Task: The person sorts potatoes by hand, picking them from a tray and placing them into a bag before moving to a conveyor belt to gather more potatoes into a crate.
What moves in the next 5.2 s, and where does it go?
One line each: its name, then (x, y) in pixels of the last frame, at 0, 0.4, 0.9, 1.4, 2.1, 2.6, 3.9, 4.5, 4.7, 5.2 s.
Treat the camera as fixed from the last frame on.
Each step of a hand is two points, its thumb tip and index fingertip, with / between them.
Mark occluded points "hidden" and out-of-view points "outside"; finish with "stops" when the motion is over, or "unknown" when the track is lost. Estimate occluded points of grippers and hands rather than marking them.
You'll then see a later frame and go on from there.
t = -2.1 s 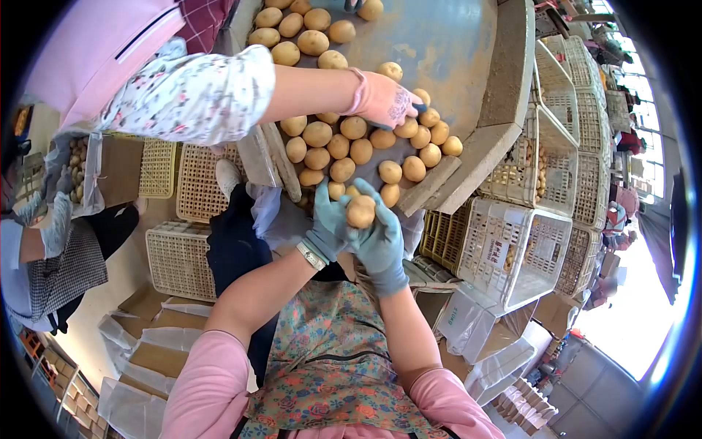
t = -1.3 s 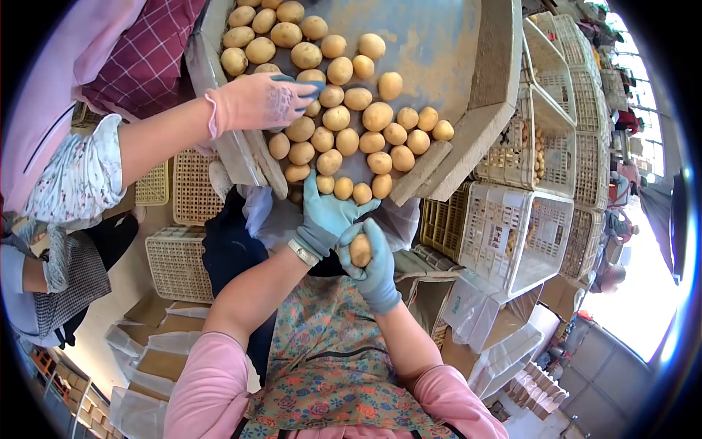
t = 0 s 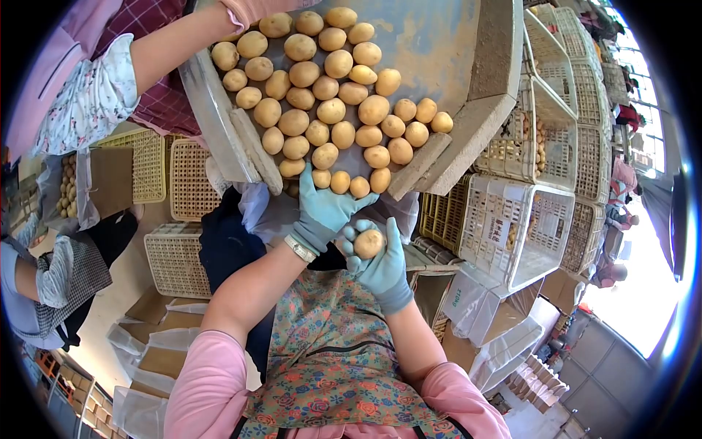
round yellow potato: (370, 244) (431, 289) hidden hidden hidden hidden hidden hidden hidden hidden
pair of yellow potatoes: hidden hidden hidden (336, 165) (346, 190) (391, 251) hidden hidden hidden hidden
left hand: (308, 160)/(350, 153) (306, 160)/(344, 148) (307, 162)/(345, 152) (306, 177)/(327, 163) (305, 176)/(332, 167) (306, 170)/(338, 157) (294, 171)/(334, 158) (298, 171)/(330, 157) (294, 168)/(333, 152) (297, 165)/(335, 154)
right hand: (389, 217)/(359, 221) (439, 280)/(433, 279) (358, 250)/(354, 241) (322, 170)/(340, 151) (370, 174)/(346, 157) (409, 237)/(386, 230) (334, 219)/(336, 191) (321, 156)/(306, 128) (389, 133)/(391, 110) (362, 210)/(359, 192)

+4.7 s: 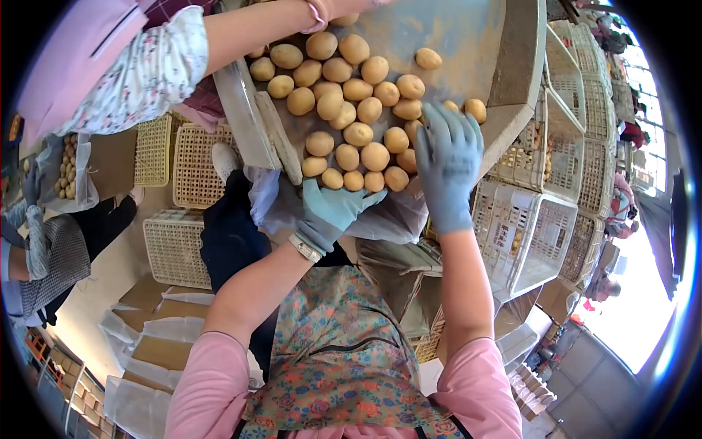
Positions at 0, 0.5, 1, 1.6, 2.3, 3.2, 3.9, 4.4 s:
left hand: (312, 158)/(353, 145) (315, 156)/(353, 147) (311, 166)/(345, 154) (313, 161)/(348, 149) (305, 175)/(323, 166) (320, 164)/(357, 148) stops
right hand: (417, 132)/(422, 109) (381, 207)/(382, 188) (322, 208)/(314, 189) (433, 157)/(439, 134) (427, 172)/(428, 157) (354, 133)/(356, 107) (382, 120)/(393, 97) (547, 108)/(557, 106)

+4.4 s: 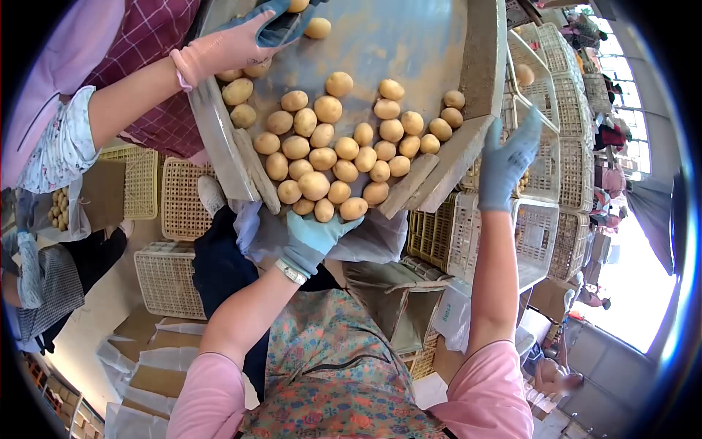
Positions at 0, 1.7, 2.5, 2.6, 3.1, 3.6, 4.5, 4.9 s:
oval tan potato: hidden (373, 195) (362, 214) (356, 226) (371, 259) hidden hidden hidden
left hand: (296, 188)/(332, 173) (303, 199)/(332, 185) (299, 193)/(330, 181) (299, 196)/(328, 186) (299, 190)/(337, 181) (299, 192)/(336, 184) (267, 165)/(273, 161) (290, 152)/(307, 138)
right hand: (508, 116)/(516, 112) (327, 251)/(322, 233) (354, 227)/(358, 195) (355, 235)/(353, 211) (389, 250)/(354, 253) (435, 280)/(427, 271) (349, 227)/(344, 193) (347, 228)/(343, 192)

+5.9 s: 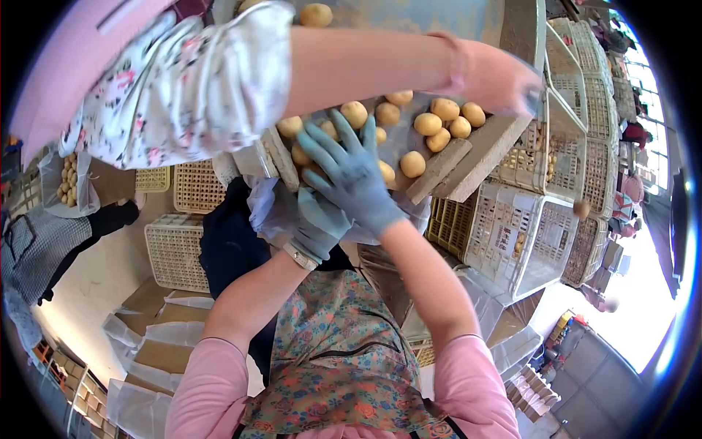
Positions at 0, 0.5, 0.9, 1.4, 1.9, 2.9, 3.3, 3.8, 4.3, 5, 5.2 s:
oval tan potato: hidden (382, 193) (382, 193) (382, 193) (384, 218) hidden hidden hidden hidden hidden hidden
round tan potato: hidden hidden hidden hidden (384, 144) (384, 144) (384, 144) (375, 161) (385, 189) (431, 271) hidden
left hand: (313, 166)/(352, 151) (317, 170)/(352, 154) (317, 165)/(352, 150) (315, 169)/(354, 157) (318, 173)/(351, 157) (302, 137)/(342, 119) (313, 163)/(356, 146) (318, 174)/(356, 157) (309, 132)/(348, 117) (318, 164)/(356, 153) (320, 162)/(359, 152)
right hand: (315, 165)/(315, 129) (430, 180)/(432, 161) (432, 177)/(433, 163) (379, 218)/(385, 190) (368, 225)/(392, 200) (373, 188)/(377, 167) (366, 149)/(386, 117) (370, 179)/(398, 139) (416, 186)/(383, 178) (442, 275)/(437, 268) (426, 288)/(421, 281)

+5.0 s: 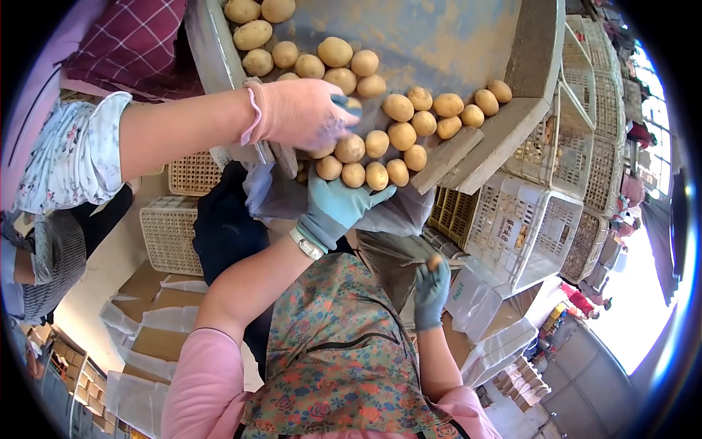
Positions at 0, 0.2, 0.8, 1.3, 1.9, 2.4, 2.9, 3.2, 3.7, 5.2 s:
large round yellow potato: hidden hidden hidden hidden hidden (336, 172) (353, 190) (345, 194) (350, 193) hidden
left hand: (319, 148)/(361, 136) (322, 145)/(363, 135) (294, 103)/(337, 82) (322, 155)/(358, 141) (245, 62)/(243, 56) (291, 77)/(299, 78) (335, 73)/(359, 85) (322, 100)/(321, 129) (332, 138)/(362, 123) (315, 142)/(343, 129)
right hand: (444, 265)/(438, 257) (427, 276)/(422, 269) (385, 179)/(389, 153) (365, 145)/(382, 107) (311, 165)/(317, 132) (333, 192)/(344, 150) (376, 200)/(355, 160) (349, 218)/(358, 155) (346, 213)/(360, 161) (336, 178)/(334, 143)

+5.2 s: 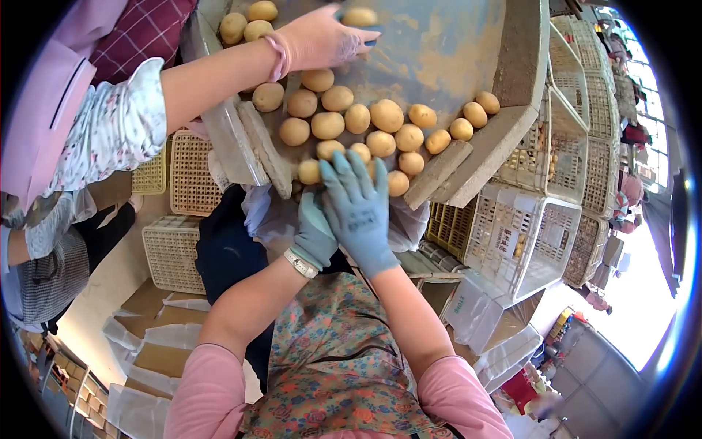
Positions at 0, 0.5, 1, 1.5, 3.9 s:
oval golden potato: hidden (422, 103) (422, 103) (399, 136) hidden
left hand: (309, 162)/(336, 150) (341, 192)/(357, 171) (313, 174)/(357, 159) (324, 173)/(363, 161) (335, 186)/(363, 169)
right hand: (330, 197)/(326, 164) (297, 142)/(309, 103) (405, 192)/(411, 171) (391, 148)/(406, 118) (366, 219)/(379, 195)

